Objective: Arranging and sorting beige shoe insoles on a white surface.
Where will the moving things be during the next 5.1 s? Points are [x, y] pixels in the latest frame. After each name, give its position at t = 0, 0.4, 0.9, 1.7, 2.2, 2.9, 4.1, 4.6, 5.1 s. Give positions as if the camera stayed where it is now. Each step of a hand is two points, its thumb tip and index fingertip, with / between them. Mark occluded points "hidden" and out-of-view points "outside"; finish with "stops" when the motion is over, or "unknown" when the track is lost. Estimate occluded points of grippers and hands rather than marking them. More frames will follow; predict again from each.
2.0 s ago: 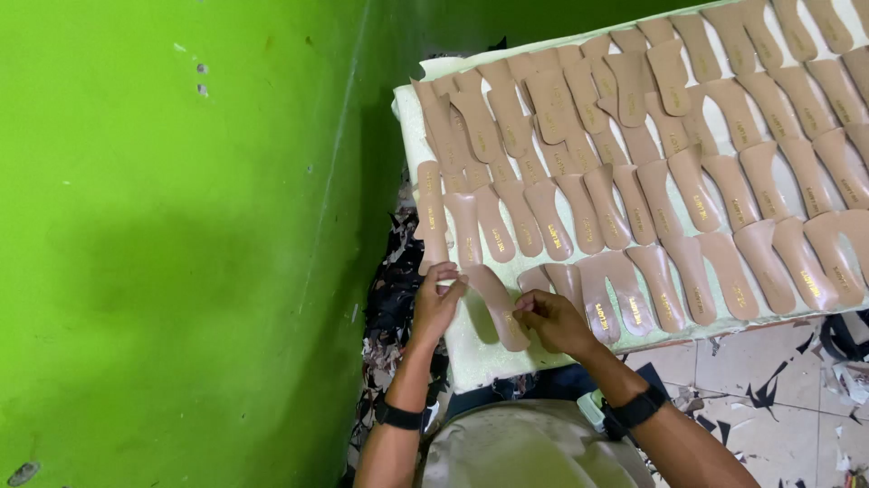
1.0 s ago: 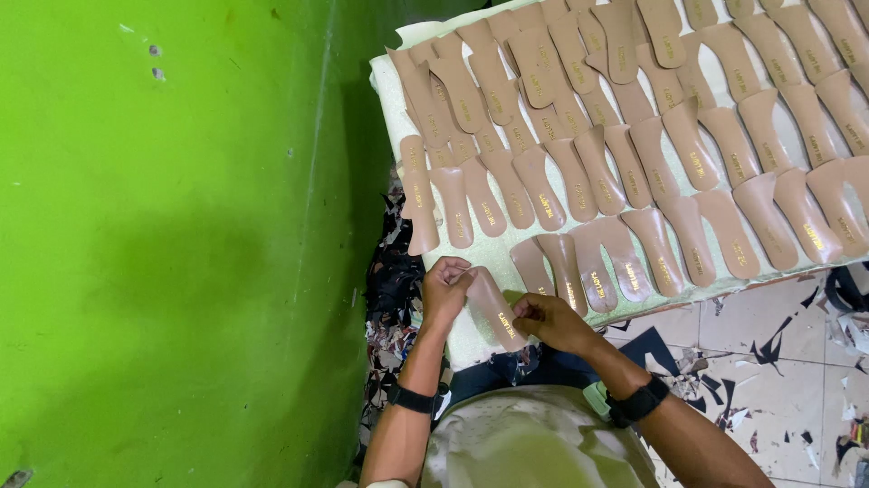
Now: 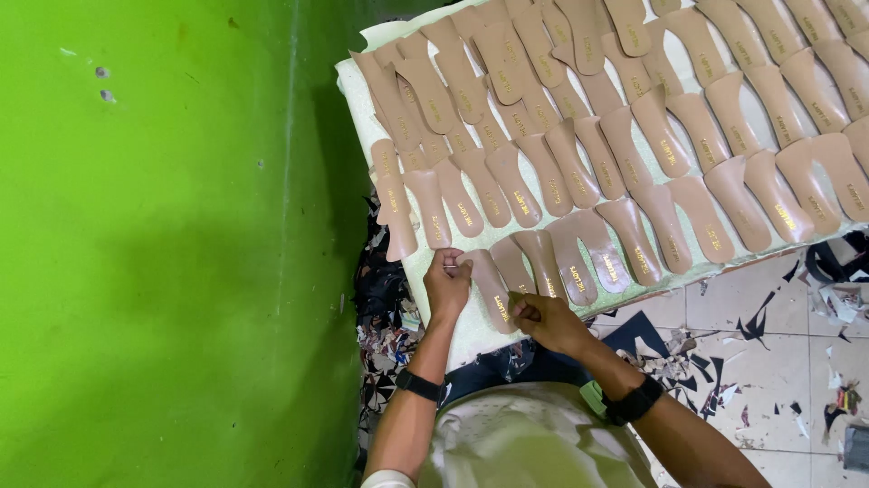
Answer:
beige insole with gold lettering: [395, 218] [395, 218] [395, 218] [395, 218] [395, 218] [395, 218] [395, 218] [375, 227] [376, 228]
beige insole with gold lettering: [384, 161] [384, 161] [384, 161] [384, 161] [384, 161] [384, 161] [384, 161] [364, 176] [366, 176]
left hand: [469, 262]/[461, 255] [468, 263]/[464, 260] [464, 264]/[460, 262] [466, 266]/[460, 265] [466, 276]/[460, 278] [499, 313]/[491, 303] [428, 297]/[427, 292] [376, 226]/[355, 225] [375, 225]/[363, 224]
right hand: [519, 323]/[517, 317] [521, 326]/[517, 318] [518, 329]/[513, 319] [520, 335]/[513, 319] [528, 358]/[513, 332] [621, 340]/[608, 318] [568, 281]/[553, 268] [536, 271]/[522, 258] [510, 266]/[501, 256]

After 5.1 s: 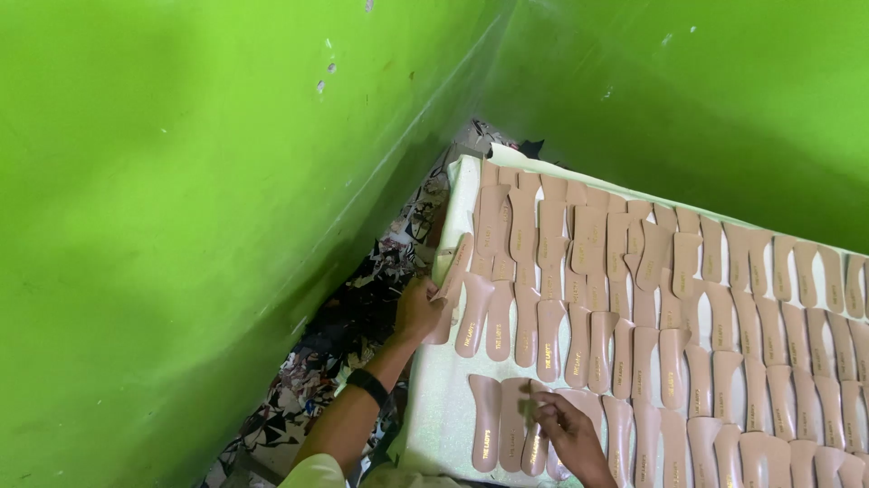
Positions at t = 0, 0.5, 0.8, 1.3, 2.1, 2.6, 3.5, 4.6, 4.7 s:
beige insole with gold lettering: [445, 305] [435, 306] [445, 373] [482, 444] [477, 439] [491, 445] [482, 410] [480, 296] [478, 292]
beige insole with gold lettering: [460, 258] [452, 256] [494, 341] [516, 408] [527, 403] [540, 406] [557, 422] stops
beige insole with cream underside: hidden hidden hidden [478, 406] [472, 398] [478, 409] [475, 375] [475, 257] [473, 256]
left hand: [444, 301]/[435, 293] [435, 297]/[428, 293] [451, 361]/[451, 350] [466, 449]/[472, 436] [462, 429]/[466, 420] [481, 444]/[483, 422] [473, 417]/[475, 395] [472, 292]/[465, 286] [471, 291]/[464, 285]
right hand: [541, 415]/[534, 399] [545, 415]/[537, 396] [537, 399]/[531, 374] [524, 408]/[519, 409] [544, 405]/[535, 401] [559, 411]/[543, 400] [606, 428]/[597, 419] stops

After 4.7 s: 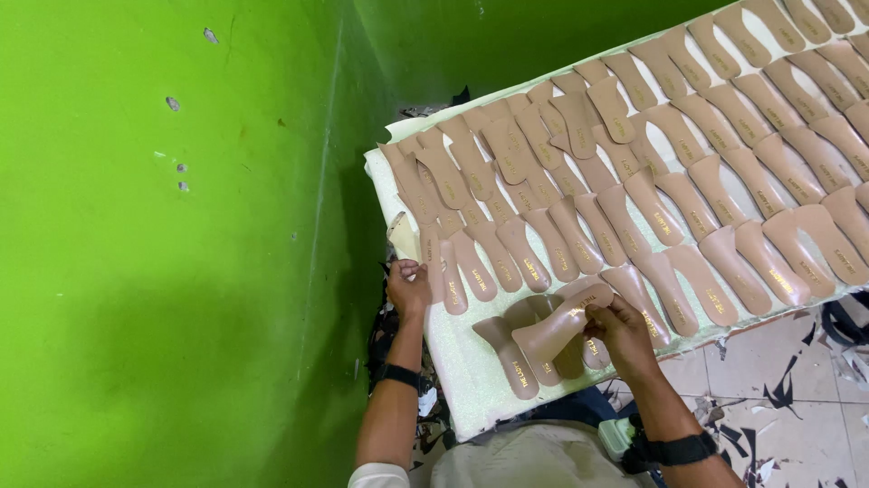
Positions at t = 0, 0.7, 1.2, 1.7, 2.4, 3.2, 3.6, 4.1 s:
beige insole with gold lettering: [562, 324] [556, 309] [514, 287] [496, 302] [495, 334] [489, 368] stops
left hand: [423, 267]/[414, 266] [434, 275]/[435, 266] [484, 297]/[479, 293] [463, 294]/[460, 286] [469, 313]/[465, 309] [464, 346]/[461, 343] stops
right hand: [595, 306]/[584, 302] [590, 297]/[581, 295] [551, 291]/[550, 288] [534, 329]/[528, 333] [515, 360]/[524, 357] [515, 397]/[525, 397] [516, 394]/[529, 397] [515, 403]/[526, 400]

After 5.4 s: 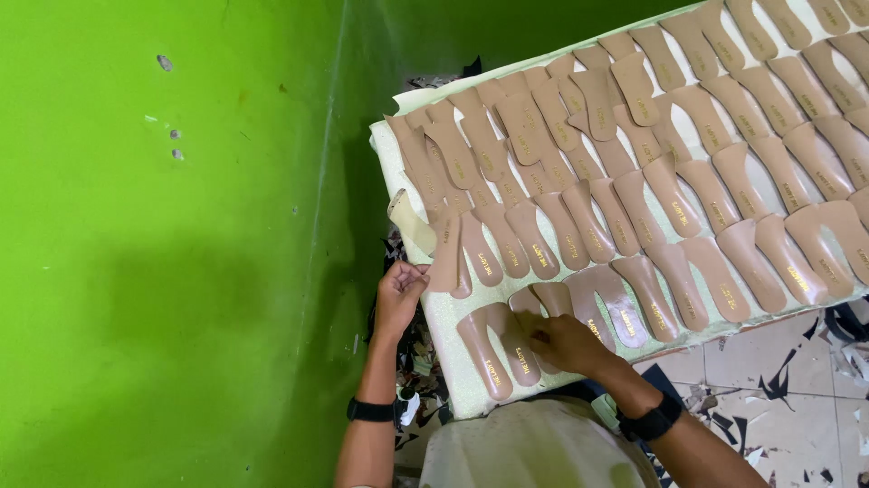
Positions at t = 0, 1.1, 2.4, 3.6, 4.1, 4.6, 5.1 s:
beige insole with gold lettering: [445, 253] [511, 335] [659, 317] [696, 230] [718, 170] [673, 109] [644, 104]
left hand: [426, 278]/[420, 278] [500, 307]/[493, 289] [665, 278]/[653, 263] [738, 219]/[725, 212] [759, 142]/[752, 148] [714, 100]/[708, 104] [678, 109]/[673, 113]
right hand: [528, 344]/[531, 337] [535, 348]/[536, 345] [705, 330]/[699, 326] [746, 217]/[753, 219] [778, 137]/[778, 141] [749, 30]/[752, 36] [702, 27]/[696, 28]

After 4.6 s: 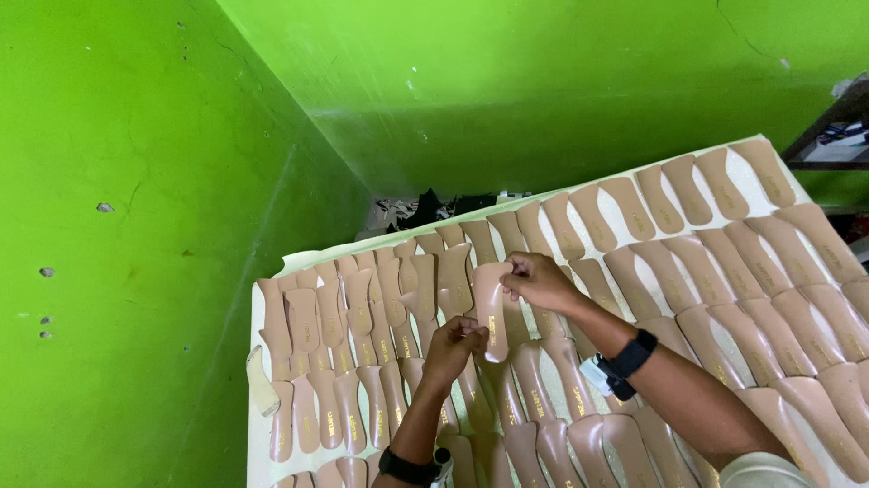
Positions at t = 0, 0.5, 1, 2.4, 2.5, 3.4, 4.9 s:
beige insole with gold lettering: [492, 310] [499, 283] [501, 287] [493, 269] stops
beige insole with cream underside: [261, 381] [261, 381] [261, 381] [261, 381] [261, 381] [266, 387] [235, 390]
left hand: [482, 333]/[482, 332] [493, 313]/[492, 314] [494, 316]/[493, 318] [455, 320]/[453, 319] [433, 327]/[438, 323] [272, 399]/[254, 394] [232, 399]/[247, 397]
right hand: [505, 278]/[512, 282] [509, 247]/[510, 243] [512, 245]/[512, 247] [513, 250]/[514, 246] [512, 255]/[513, 249] [502, 401]/[505, 390] [452, 413]/[456, 397]

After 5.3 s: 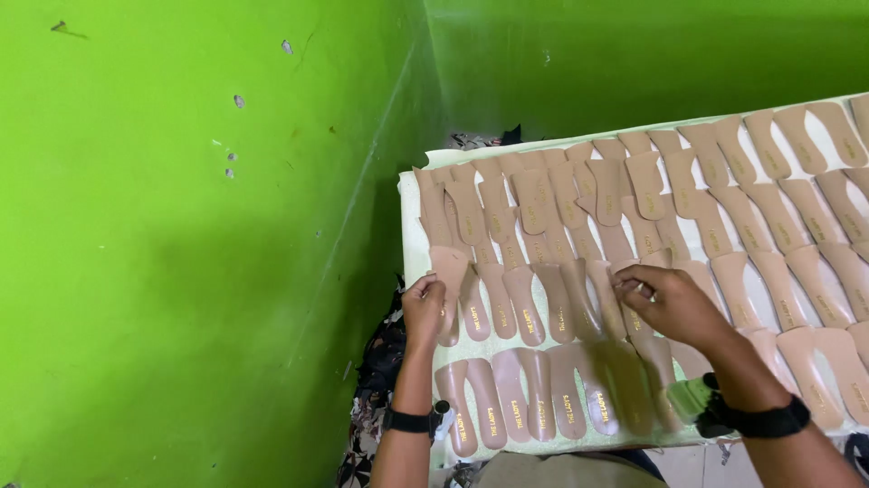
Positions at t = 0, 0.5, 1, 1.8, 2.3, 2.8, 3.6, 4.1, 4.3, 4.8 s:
beige insole with cream underside: [447, 282] [548, 293] [609, 333] [788, 286] [865, 254] [843, 251] [863, 218] outside outside [824, 148]
left hand: [440, 284]/[446, 283] [522, 289]/[520, 279] [563, 292]/[564, 292] [693, 248]/[686, 247] [749, 226]/[749, 233] [771, 270]/[771, 267] [789, 276]/[782, 272] [825, 245]/[818, 247] [812, 229]/[804, 234] [763, 216]/[747, 218]
right hand: [624, 294]/[617, 282] [541, 330]/[549, 326] [594, 366]/[594, 361] [730, 342]/[734, 342] [789, 324]/[796, 323] [778, 319]/[786, 322] [819, 254]/[812, 260] [841, 172]/[835, 169] [827, 156]/[823, 154] [784, 139]/[779, 137]

